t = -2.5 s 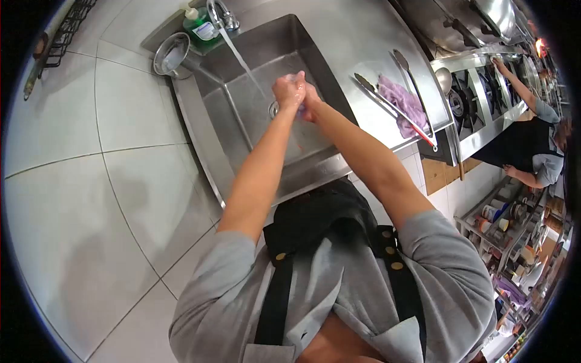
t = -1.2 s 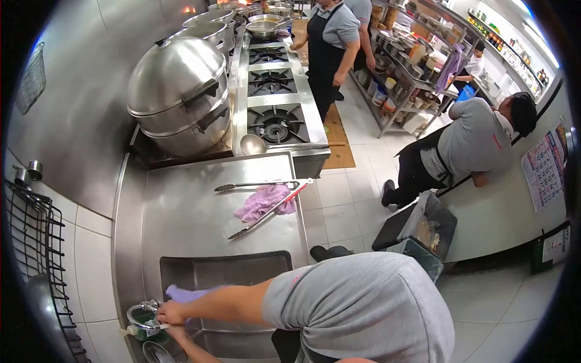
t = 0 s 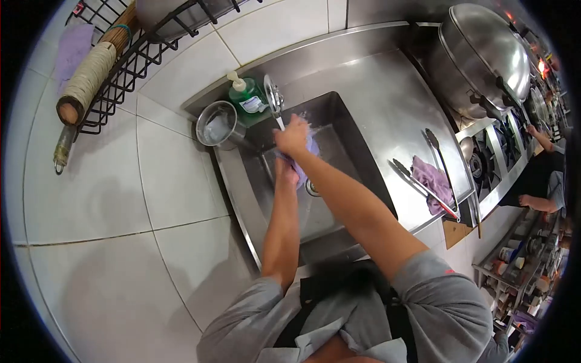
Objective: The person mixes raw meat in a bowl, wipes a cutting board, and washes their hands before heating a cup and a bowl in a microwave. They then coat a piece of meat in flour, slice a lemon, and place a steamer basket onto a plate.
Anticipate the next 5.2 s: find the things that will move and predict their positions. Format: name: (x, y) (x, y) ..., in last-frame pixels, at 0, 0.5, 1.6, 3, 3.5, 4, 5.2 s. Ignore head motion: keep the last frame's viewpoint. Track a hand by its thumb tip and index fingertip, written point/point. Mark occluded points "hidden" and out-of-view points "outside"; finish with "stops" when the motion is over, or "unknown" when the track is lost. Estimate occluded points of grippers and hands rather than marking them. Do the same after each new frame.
lavender cleaning cloth: (300, 159) (297, 134) (299, 111) hidden (292, 149) hidden hidden
left hand: (287, 138)/(294, 129) (301, 132)/(295, 124) (302, 107)/(296, 99) (310, 128)/(308, 124) (300, 137)/(299, 133) (337, 202)/(336, 197) (344, 219)/(343, 210)
right hand: (280, 127)/(286, 124) (312, 120)/(309, 118) (285, 130)/(297, 109) (275, 121)/(269, 114) (271, 118)/(267, 115) (332, 200)/(330, 188) (339, 218)/(339, 214)

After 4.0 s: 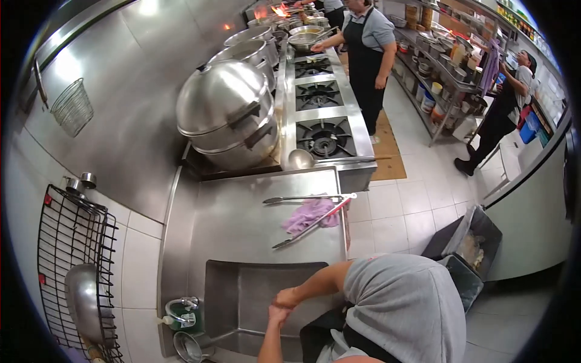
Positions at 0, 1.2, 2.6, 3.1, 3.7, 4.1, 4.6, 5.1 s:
lavender cleaning cloth: hidden hidden (288, 321) (414, 209) (507, 160) (494, 168) (491, 101) (454, 105)
left hand: (290, 304)/(287, 302) (306, 305)/(299, 302) (299, 317)/(291, 313) (385, 221)/(381, 219) (457, 195)/(461, 196) (474, 169)/(474, 175) (480, 74)/(482, 78) (456, 104)/(453, 97)
right hand: (288, 307)/(277, 304) (305, 307)/(303, 306) (300, 317)/(299, 311) (442, 179)/(439, 181) (509, 159)/(509, 161) (510, 143)/(511, 144) (518, 118)/(517, 120) (476, 108)/(470, 106)

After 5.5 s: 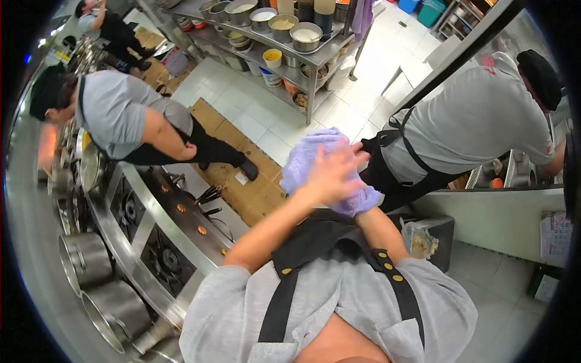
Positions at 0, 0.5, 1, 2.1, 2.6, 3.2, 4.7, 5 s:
lavender cleaning cloth: (322, 168) (358, 128) (390, 56) (431, 5) outside outside outside outside
left hand: (355, 181)/(355, 151) (326, 144)/(323, 149) (351, 85)/(352, 81) (402, 10)/(408, 15) outside outside outside outside
right hand: (342, 143)/(321, 133) (372, 95)/(361, 91) (395, 44)/(390, 46) (454, 11)/(447, 5) outside outside outside outside

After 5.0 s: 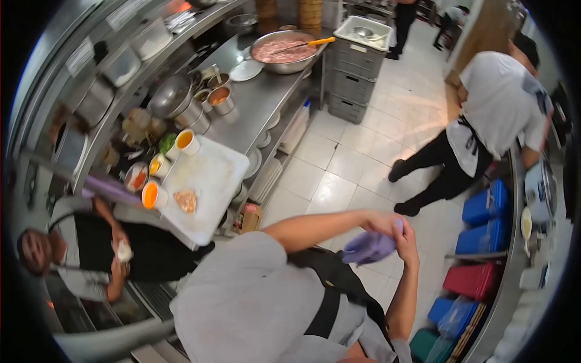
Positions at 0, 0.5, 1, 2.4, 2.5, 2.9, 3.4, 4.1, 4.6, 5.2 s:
lavender cleaning cloth: (370, 245) (316, 134) (256, 96) (267, 100) (258, 93) (198, 169) (216, 164) (232, 171) (246, 124) (238, 124)
chef's knife with orange handle: (305, 44) (305, 44) (305, 44) (298, 51) (279, 78) (239, 140) (211, 166) (204, 159) (204, 159) (206, 149)
piece of raw meat: (185, 201) (185, 201) (185, 201) (185, 201) (185, 201) (185, 201) (185, 201) (185, 201) (185, 201) (190, 182)
small clear plastic bag: (185, 201) (185, 201) (185, 201) (185, 201) (185, 201) (185, 201) (185, 201) (185, 201) (185, 201) (187, 184)
left hand: (392, 236)/(396, 237) (252, 127)/(252, 126) (235, 136)/(235, 132) (261, 100)/(256, 103) (263, 86)/(257, 88) (197, 166)/(190, 170) (215, 156)/(209, 163) (215, 173)/(212, 170) (201, 165)/(195, 158) (170, 175)/(170, 173)
right hand: (398, 220)/(397, 212) (348, 100)/(348, 91) (296, 88)/(293, 86) (321, 55)/(313, 54) (300, 74)/(294, 74) (264, 124)/(258, 119) (247, 157)/(240, 151) (213, 148)/(201, 144) (242, 130)/(232, 124) (218, 144)/(213, 141)

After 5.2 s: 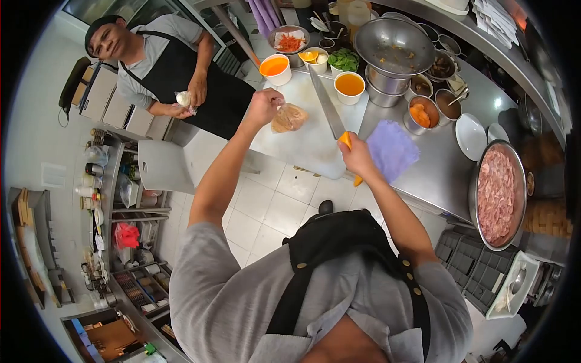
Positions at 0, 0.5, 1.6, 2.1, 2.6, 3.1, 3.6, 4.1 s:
piece of raw meat: (290, 118) (309, 121) (306, 133) (303, 134) (305, 130) (297, 128) (306, 134) (404, 152)
small clear plastic bag: (286, 116) (307, 118) (301, 133) (298, 134) (303, 129) (293, 126) (301, 134) (397, 147)
steel bowl of flour: hidden hidden hidden hidden (446, 162) (439, 174) (441, 167) (441, 167)
left hand: (279, 97)/(281, 96) (309, 106)/(313, 104) (287, 131)/(288, 128) (288, 129)/(290, 125) (312, 131)/(314, 127) (299, 126)/(302, 123) (298, 132)/(298, 126) (398, 172)/(408, 147)
right hand: (342, 142)/(347, 133) (330, 130)/(331, 133) (428, 49)/(428, 48) (438, 49)/(442, 48) (460, 206)/(460, 201) (442, 204)/(440, 210) (326, 142)/(325, 128) (415, 171)/(423, 164)

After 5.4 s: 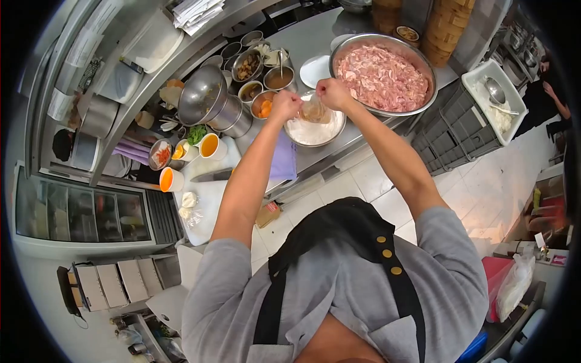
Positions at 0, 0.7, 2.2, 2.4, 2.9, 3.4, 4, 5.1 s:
lavender cleaning cloth: (282, 156) (282, 156) (297, 144) (298, 145) (307, 139) stops
piece of raw meat: (314, 111) (311, 117) (331, 21) (329, 20) (322, 19) stops
small clear plastic bag: (312, 105) (281, 88) (206, 102) stops
steel bowl of flour: (314, 123) (314, 123) (333, 19) (330, 18) (325, 16) stops
steel bowl of brown mushrooms: (247, 66) (247, 66) (247, 66) (247, 66) (247, 66) (247, 66) (264, 58) (243, 65)
left hand: (302, 98)/(302, 102) (268, 85)/(270, 86) (316, 135)/(304, 123) (310, 133)/(299, 123) (283, 128)/(285, 125) (249, 76)/(251, 78) (261, 67)/(267, 69) (243, 69)/(247, 71)
right hand: (323, 89)/(320, 90) (335, 128)/(350, 123) (345, 23)/(342, 24) (334, 18)/(331, 17) (295, 54)/(291, 53) (284, 50)/(284, 51) (281, 48)/(280, 49) (285, 55)/(279, 54)

